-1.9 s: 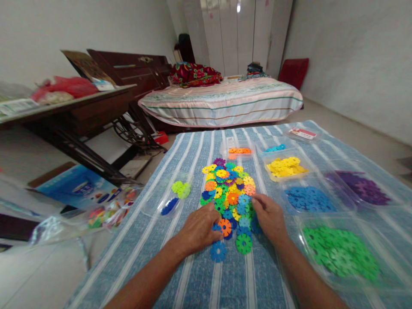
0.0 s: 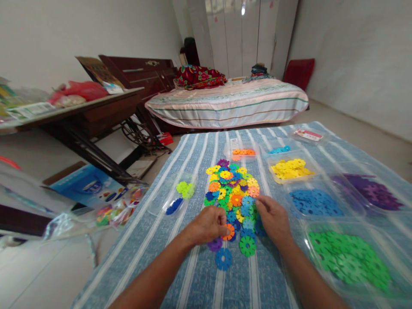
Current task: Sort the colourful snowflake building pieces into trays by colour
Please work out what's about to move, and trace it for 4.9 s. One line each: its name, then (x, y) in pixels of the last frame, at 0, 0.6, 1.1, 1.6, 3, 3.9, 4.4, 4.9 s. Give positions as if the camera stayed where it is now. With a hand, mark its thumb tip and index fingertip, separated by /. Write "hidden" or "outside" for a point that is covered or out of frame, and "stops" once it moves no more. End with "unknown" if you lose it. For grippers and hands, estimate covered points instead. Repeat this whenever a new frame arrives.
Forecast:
orange snowflake piece: (228, 232) (238, 160) hidden hidden hidden hidden hidden hidden
left hand: (227, 233)/(223, 230) (236, 160)/(233, 161) (232, 191)/(232, 191) (217, 217)/(228, 209) (288, 219)/(288, 219) (248, 252)/(246, 246) (296, 248)/(297, 244) (203, 236)/(206, 229)

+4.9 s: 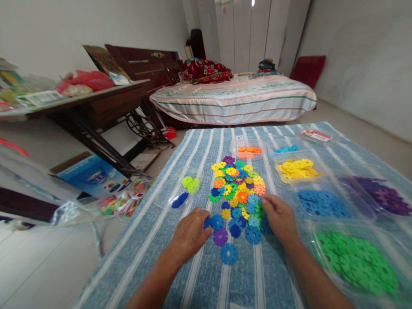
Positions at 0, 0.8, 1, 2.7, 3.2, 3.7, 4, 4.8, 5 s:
blue snowflake piece: (218, 222) hidden hidden (276, 196) (293, 212) hidden hidden hidden hidden
light blue snowflake piece: hidden hidden hidden hidden outside outside (303, 292) (281, 215) (277, 205)
left hand: (207, 230)/(209, 224) (250, 191)/(251, 191) (222, 211)/(221, 212) (281, 194)/(272, 192) (293, 208)/(292, 206) (298, 248)/(301, 254) outside (286, 264)/(287, 267) (276, 207)/(276, 208)

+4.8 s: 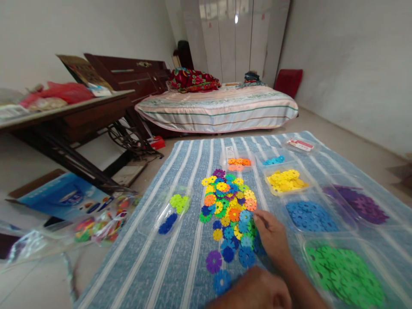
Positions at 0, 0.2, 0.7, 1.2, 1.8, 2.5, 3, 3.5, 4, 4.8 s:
light blue snowflake piece: (277, 239) (273, 227) hidden hidden hidden hidden hidden hidden hidden hidden
light blue snowflake piece: (244, 227) (244, 227) (244, 227) (244, 226) (244, 225) (262, 155) hidden hidden hidden hidden
light blue snowflake piece: (245, 217) (245, 217) (245, 217) (245, 217) (245, 217) (245, 217) (245, 217) (245, 215) (260, 167) hidden
left hand: (286, 291)/(287, 293) (272, 226)/(272, 228) (257, 180)/(258, 183) (250, 243)/(244, 239) (240, 238)/(238, 238) (264, 159)/(264, 154) (244, 225)/(239, 223) (241, 219)/(236, 221) (263, 165)/(263, 168) (241, 216)/(239, 214)

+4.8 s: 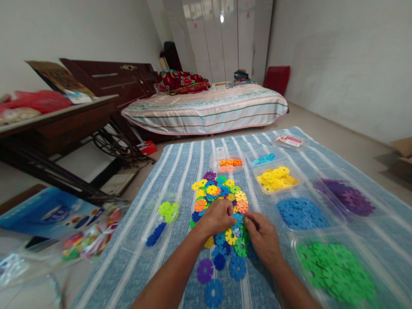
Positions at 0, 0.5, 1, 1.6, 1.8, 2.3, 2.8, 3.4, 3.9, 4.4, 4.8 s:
light blue snowflake piece: (238, 221) (247, 170) hidden hidden hidden hidden hidden hidden hidden hidden hidden
light blue snowflake piece: (220, 239) (220, 239) (220, 239) (222, 239) (222, 239) (232, 205) hidden hidden hidden hidden hidden
purple snowflake piece: (205, 270) (205, 270) (205, 270) (205, 270) (205, 270) (205, 270) (205, 270) (206, 270) (275, 213) hidden hidden
left hand: (232, 220)/(231, 219) (245, 171)/(244, 169) (235, 199)/(235, 202) (219, 243)/(221, 241) (220, 244)/(218, 240) (232, 204)/(230, 203) (233, 205)/(231, 209) (207, 267)/(200, 266) (276, 208)/(273, 210) (298, 181)/(294, 184) (225, 226)/(224, 231)

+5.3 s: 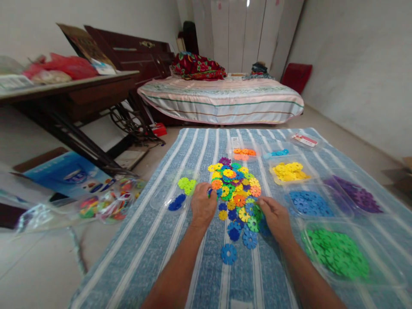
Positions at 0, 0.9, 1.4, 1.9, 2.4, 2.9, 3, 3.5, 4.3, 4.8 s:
dark blue snowflake piece: (234, 234) (235, 237) (187, 199) hidden hidden hidden hidden hidden hidden hidden
dark blue snowflake piece: (223, 207) (223, 207) (223, 207) (223, 207) (209, 199) (194, 191) hidden hidden hidden hidden
left hand: (212, 190)/(214, 188) (237, 246)/(235, 239) (186, 195)/(187, 199) (192, 193)/(192, 198) (221, 210)/(223, 208) (192, 190)/(194, 194) (178, 192)/(182, 195) (217, 209)/(214, 215) (198, 194)/(196, 199) (194, 197)/(195, 203)

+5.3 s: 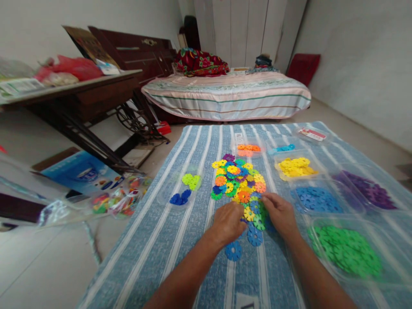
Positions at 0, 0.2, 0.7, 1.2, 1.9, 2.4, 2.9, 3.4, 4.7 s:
dark blue snowflake piece: (238, 215) (239, 215) (208, 196) hidden hidden hidden hidden hidden hidden
dark blue snowflake piece: hidden hidden hidden hidden hidden (236, 203) (176, 199) hidden hidden
left hand: (243, 224)/(243, 220) (241, 223)/(240, 223) (206, 193)/(209, 197) (182, 186)/(184, 191) (242, 219)/(243, 218) (230, 205)/(233, 205) (171, 195)/(175, 199) (212, 197)/(212, 200) (189, 188)/(188, 190)

